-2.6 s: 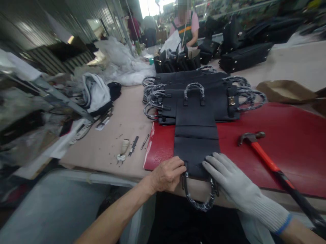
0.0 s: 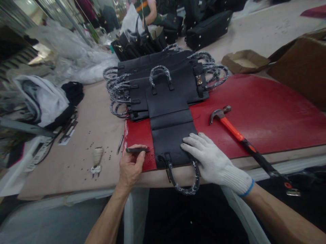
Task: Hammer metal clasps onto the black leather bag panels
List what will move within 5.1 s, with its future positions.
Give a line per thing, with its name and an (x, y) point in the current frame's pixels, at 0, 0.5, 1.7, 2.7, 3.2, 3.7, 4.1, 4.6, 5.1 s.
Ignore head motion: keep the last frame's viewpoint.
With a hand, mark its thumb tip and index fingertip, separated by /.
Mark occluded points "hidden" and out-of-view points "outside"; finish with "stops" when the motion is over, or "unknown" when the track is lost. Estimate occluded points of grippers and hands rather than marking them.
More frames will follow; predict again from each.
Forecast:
red and black claw hammer: (238, 136) (238, 136) (238, 136) (239, 132) (225, 167) (225, 151) (225, 142) (197, 131) (238, 131)
flat dark metal punch: (138, 150) (155, 151) (168, 152) (172, 150) (172, 149) (173, 152) stops
left hand: (144, 151)/(143, 146) (159, 153)/(158, 147) (169, 155)/(172, 150) (174, 154)/(178, 151) (174, 154)/(178, 150) (174, 154)/(178, 151) (174, 154)/(178, 152) (176, 156)/(175, 148) (177, 155)/(177, 149)
right hand: (198, 161)/(182, 146) (197, 161)/(181, 146) (195, 162)/(182, 147) (250, 146)/(246, 138) (233, 176)/(238, 179) unknown

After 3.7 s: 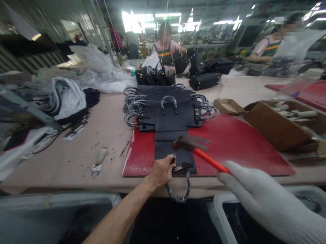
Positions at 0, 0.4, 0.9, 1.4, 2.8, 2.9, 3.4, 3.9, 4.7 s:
red and black claw hammer: (210, 159) (211, 155) (191, 147) (220, 152) stops
flat dark metal punch: (173, 159) (173, 158) (171, 159) (171, 159) (169, 161) (172, 170) (168, 161) (170, 159) (173, 156)

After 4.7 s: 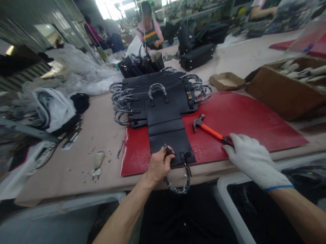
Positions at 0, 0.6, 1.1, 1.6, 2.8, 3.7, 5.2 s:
red and black claw hammer: (219, 136) (227, 121) (239, 132) (217, 157) (212, 138) stops
flat dark metal punch: (168, 149) (171, 148) (172, 147) (174, 151) (106, 141) hidden (115, 149)
thin round metal punch: (120, 149) (120, 149) (120, 149) (120, 149) (120, 149) (116, 139) (170, 151)
left hand: (170, 154)/(173, 151) (172, 154)/(173, 152) (172, 154)/(174, 152) (173, 155)/(175, 153) (113, 144)/(112, 146) (120, 141)/(120, 142) (171, 152)/(174, 153)
right hand: (224, 143)/(230, 136) (224, 139)/(221, 139) (228, 160)/(228, 162) (226, 170)/(238, 173) (182, 158)/(178, 144) (181, 156)/(178, 144) (182, 160)/(178, 145)

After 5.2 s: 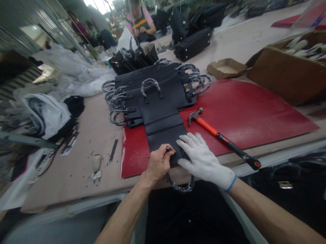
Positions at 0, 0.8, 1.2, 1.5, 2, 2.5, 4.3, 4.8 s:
black leather bag panel with handles: (163, 123) (163, 123) (163, 123) (163, 123) (163, 123) (163, 123) (73, 211) hidden
red and black claw hammer: (214, 132) (213, 129) (236, 115) (208, 155) (211, 152) (214, 126) hidden (215, 128)
thin round metal punch: (169, 149) (170, 149) (172, 148) (171, 150) (171, 148) (172, 149) (113, 150) (113, 150)
left hand: (170, 150)/(174, 151) (172, 151)/(174, 152) (172, 151)/(174, 153) (172, 152)/(175, 152) (172, 152)/(175, 154) (172, 151)/(174, 153) outside unknown
right hand: (183, 157)/(177, 142) (225, 138)/(223, 131) (227, 134)/(222, 136) (213, 162)/(221, 168) (219, 163)/(223, 169) (214, 139)/(216, 132) unknown

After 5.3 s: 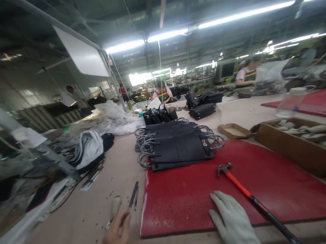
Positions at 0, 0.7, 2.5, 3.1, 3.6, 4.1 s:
black leather bag panel with clasp: (181, 148) (181, 148) (184, 171) stops
red and black claw hammer: (246, 192) (260, 183) stops
tape-wrapped punch tool: (116, 207) (116, 207) (116, 207) (116, 207) (111, 213) (111, 210)
left hand: (135, 200)/(137, 199) (198, 168)/(198, 164) (167, 155)/(164, 149) (120, 209)/(122, 206) (116, 197)/(114, 196) (115, 213)/(109, 218)
right hand: (213, 207)/(210, 196) (265, 188)/(262, 182) outside unknown

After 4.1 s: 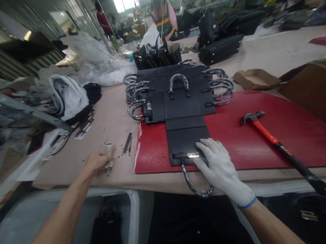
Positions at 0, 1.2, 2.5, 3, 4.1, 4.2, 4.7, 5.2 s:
red and black claw hammer: (273, 139) (273, 139) (273, 139) (273, 139) (310, 135) (316, 135) hidden (258, 141)
tape-wrapped punch tool: (109, 154) (162, 153) (162, 159) (164, 153) (174, 148) stops
left hand: (113, 156)/(107, 160) (170, 156)/(169, 151) (171, 158)/(168, 154) (173, 156)/(171, 151) (178, 154)/(179, 152) stops

